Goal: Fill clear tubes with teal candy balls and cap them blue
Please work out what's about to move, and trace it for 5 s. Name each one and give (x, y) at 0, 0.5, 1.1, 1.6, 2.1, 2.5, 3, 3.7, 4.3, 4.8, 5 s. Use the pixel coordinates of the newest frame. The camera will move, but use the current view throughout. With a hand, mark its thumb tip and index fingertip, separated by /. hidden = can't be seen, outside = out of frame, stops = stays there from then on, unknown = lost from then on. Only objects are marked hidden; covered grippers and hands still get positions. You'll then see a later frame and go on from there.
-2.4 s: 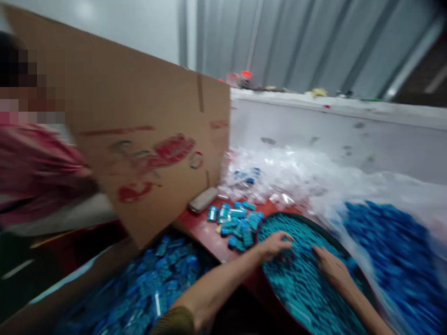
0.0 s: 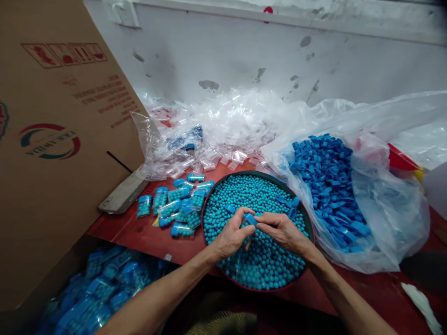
clear tube of teal candy: (247, 230) (248, 232) (247, 228) (247, 227) (245, 227) (178, 197) hidden hidden hidden hidden hidden
blue cap: (251, 220) (253, 222) (252, 216) (249, 215) (245, 213) (181, 193) hidden hidden hidden hidden hidden
clear tube of teal candy: hidden hidden hidden hidden hidden (239, 258) (234, 259) (236, 235) (232, 218) (238, 218) (237, 221)
blue cap: (231, 209) (231, 209) (231, 209) (231, 209) (231, 209) (231, 209) (231, 209) (231, 209) (249, 208) (242, 209) (240, 213)
left hand: (257, 227)/(255, 216) (256, 228)/(255, 218) (254, 220)/(251, 213) (255, 221)/(255, 207) (254, 218)/(251, 212) (190, 194)/(187, 180) (230, 268)/(236, 254) (238, 238)/(242, 231) (238, 217)/(238, 212) (241, 218)/(240, 208) (242, 220)/(242, 209)
right hand: (258, 226)/(252, 230) (260, 229)/(256, 236) (268, 227)/(263, 209) (250, 238)/(252, 212) (240, 239)/(245, 207) (251, 247)/(244, 232) (235, 279)/(234, 251) (245, 232)/(243, 236) (254, 212)/(252, 208) (253, 215)/(246, 206) (249, 220)/(241, 210)

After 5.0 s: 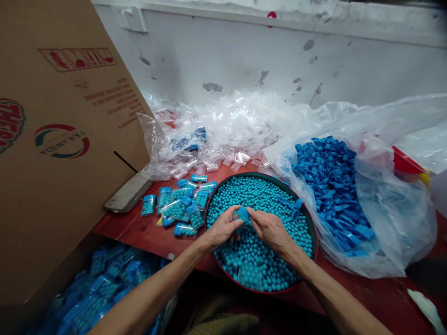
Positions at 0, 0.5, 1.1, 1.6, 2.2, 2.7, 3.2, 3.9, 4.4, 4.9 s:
clear tube of teal candy: (240, 221) (239, 220) (236, 224) (242, 222) (243, 227) (214, 208) (198, 197) hidden hidden hidden
blue cap: (244, 213) (242, 212) (239, 214) (246, 209) (243, 217) (217, 202) (203, 193) hidden hidden hidden
clear tube of teal candy: hidden hidden hidden hidden hidden hidden (236, 235) (248, 222) (246, 225) (250, 223)
blue cap: (286, 202) (286, 202) (286, 202) (286, 202) (286, 202) (286, 202) (286, 202) (280, 197) (261, 207) (255, 213)
left hand: (245, 221)/(244, 209) (245, 222)/(245, 207) (242, 220)/(242, 211) (248, 217)/(246, 202) (249, 217)/(249, 210) (220, 202)/(220, 194) (208, 201)/(207, 186) (254, 219)/(255, 213) (255, 221)/(251, 219) (255, 224)/(255, 213)
right hand: (252, 220)/(244, 211) (250, 217)/(242, 219) (250, 226)/(242, 222) (243, 233)/(245, 203) (239, 236)/(243, 208) (229, 245)/(232, 209) (241, 239)/(237, 228) (278, 199)/(276, 196) (267, 211)/(264, 211) (262, 216)/(256, 214)

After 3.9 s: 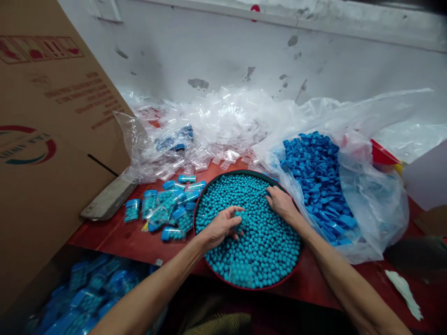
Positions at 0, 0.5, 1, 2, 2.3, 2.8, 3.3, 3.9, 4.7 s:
clear tube of teal candy: (237, 221) (236, 224) (240, 222) (239, 227) (239, 227) (241, 227) (241, 225) (241, 231) (243, 227)
blue cap: (270, 194) (251, 205) (243, 212) (241, 218) (241, 219) (243, 218) (243, 216) (244, 223) (243, 215)
left hand: (243, 218)/(244, 211) (244, 219)/(241, 217) (245, 222)/(245, 211) (244, 221)/(246, 213) (245, 224)/(248, 215) (246, 225)/(247, 213) (244, 221)/(245, 209) (247, 229)/(248, 215) (249, 222)/(248, 210)
right hand: (267, 196)/(265, 192) (257, 208)/(254, 208) (251, 214)/(246, 213) (257, 228)/(247, 224) (256, 229)/(245, 224) (251, 221)/(246, 218) (253, 222)/(248, 221) (251, 228)/(247, 229) (238, 239)/(242, 207)

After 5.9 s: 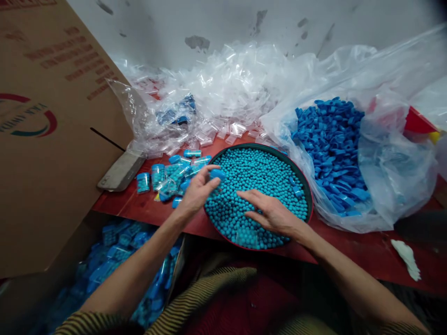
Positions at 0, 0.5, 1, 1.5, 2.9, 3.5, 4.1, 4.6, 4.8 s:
clear tube of teal candy: (248, 237) (241, 228) (248, 202) (250, 200) (245, 184) (243, 185) (244, 188) (241, 193) (243, 194)
blue cap: (298, 192) (298, 192) (286, 184) (274, 178) (263, 169) (247, 175) (247, 179) (243, 185) (246, 185)
left hand: (220, 179)/(221, 168) (240, 234)/(248, 218) (256, 202)/(258, 198) (255, 197)/(255, 193) (252, 184)/(250, 180) (249, 185)/(249, 175) (250, 187)/(250, 175) (246, 190)/(247, 183) (248, 191)/(248, 180)
right hand: (248, 217)/(237, 195) (251, 236)/(240, 234) (269, 184)/(268, 189) (274, 186)/(273, 175) (258, 174)/(253, 171) (255, 180)/(245, 174) (257, 183)/(248, 180) (258, 190)/(251, 182) (257, 181)/(254, 170)

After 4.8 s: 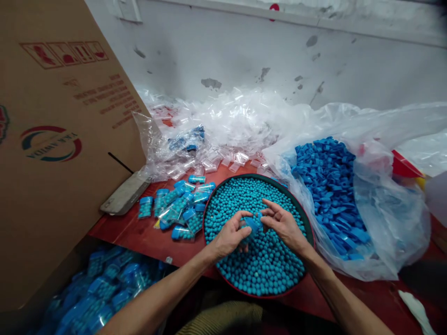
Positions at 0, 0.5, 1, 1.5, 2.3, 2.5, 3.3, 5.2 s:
clear tube of teal candy: (249, 231) (248, 232) (244, 233) (227, 232) hidden hidden hidden hidden
blue cap: (252, 223) (248, 219) (246, 221) (226, 219) hidden hidden hidden hidden
bunch of blue-capped candy tubes: (180, 208) (180, 208) (180, 208) (180, 208) (182, 215) (182, 221) (117, 326) (117, 326)
left hand: (252, 228)/(253, 215) (254, 225)/(254, 218) (250, 224)/(249, 216) (232, 220)/(233, 215) (183, 190)/(185, 185) (171, 199)/(177, 197) (182, 250)/(183, 244) (163, 269)/(170, 255)
right hand: (262, 218)/(259, 204) (243, 243)/(248, 212) (239, 248)/(246, 210) (227, 240)/(226, 207) (192, 221)/(186, 186) (185, 232)/(178, 192) (191, 201)/(192, 187) (139, 262)/(135, 263)

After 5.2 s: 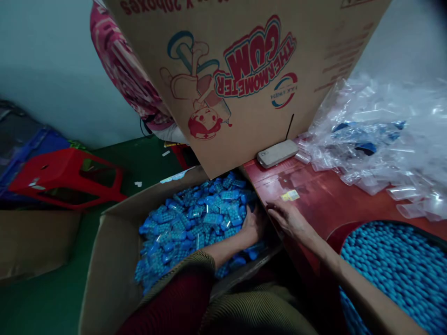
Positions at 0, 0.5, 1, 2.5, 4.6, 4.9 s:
left hand: (263, 222)/(269, 217) (216, 222)/(222, 216) (206, 216)/(205, 216) (445, 289)/(431, 264) unknown
right hand: (272, 211)/(265, 207) (282, 218)/(274, 213) (292, 225)/(281, 216) (443, 327)/outside outside outside

